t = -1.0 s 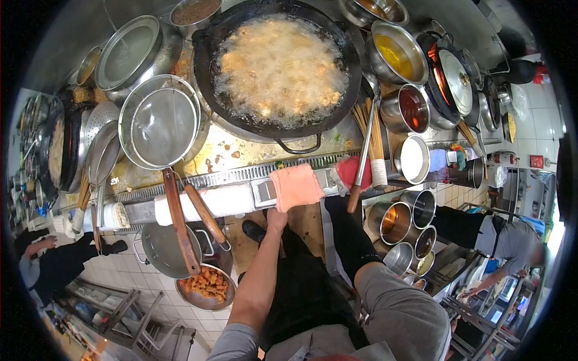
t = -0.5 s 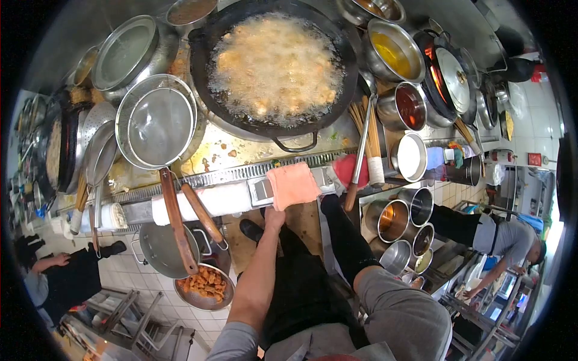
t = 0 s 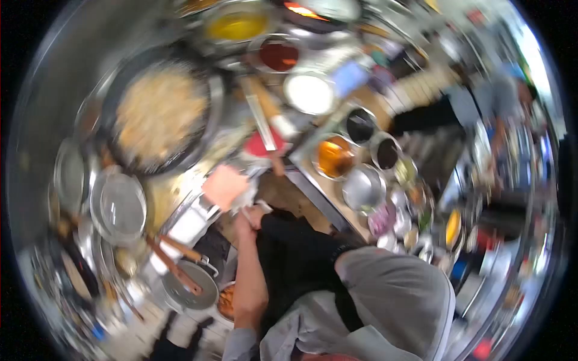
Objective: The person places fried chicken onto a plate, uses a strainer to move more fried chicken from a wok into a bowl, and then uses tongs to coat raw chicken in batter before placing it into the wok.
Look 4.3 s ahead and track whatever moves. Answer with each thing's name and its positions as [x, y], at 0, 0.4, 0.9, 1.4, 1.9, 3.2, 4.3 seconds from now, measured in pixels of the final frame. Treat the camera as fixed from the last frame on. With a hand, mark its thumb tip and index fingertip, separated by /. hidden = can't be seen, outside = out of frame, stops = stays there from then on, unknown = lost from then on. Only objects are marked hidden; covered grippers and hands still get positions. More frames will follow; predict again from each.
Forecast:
metal tongs: hidden [368, 333] [368, 333] [373, 329] [377, 313] [388, 318] [382, 314]
small white cloth: [246, 199] [250, 198] [266, 211] hidden hidden hidden hidden
left hand: [240, 207]/[248, 205] [262, 210]/[270, 208] [270, 219]/[273, 220] [346, 258]/[342, 254] [394, 300]/[393, 290] [397, 300]/[396, 299] [398, 302]/[396, 301]
right hand: [245, 220]/[244, 215] [265, 217]/[266, 212] [282, 248]/[283, 241] [374, 343]/[382, 343] [373, 327]/[372, 331] [387, 331]/[383, 331] [382, 329]/[377, 330]

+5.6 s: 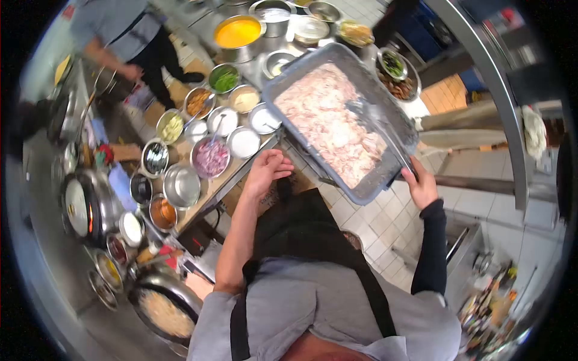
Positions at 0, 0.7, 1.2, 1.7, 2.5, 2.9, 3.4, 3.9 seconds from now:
long steel ladle with wooden grip: hidden [152, 277] [145, 282] [145, 307] [183, 360] outside outside outside
left hand: [280, 154]/[282, 154] [223, 253]/[226, 251] [219, 285]/[222, 284] [300, 274]/[305, 270] [317, 250]/[316, 246] [309, 245]/[308, 242] [293, 307]/[287, 299] [265, 339]/[248, 330]
right hand: [404, 171]/[410, 156] [262, 200]/[253, 180] [175, 258]/[178, 254] [175, 285]/[175, 283] outside/[212, 360] outside outside [183, 359]/[180, 356]

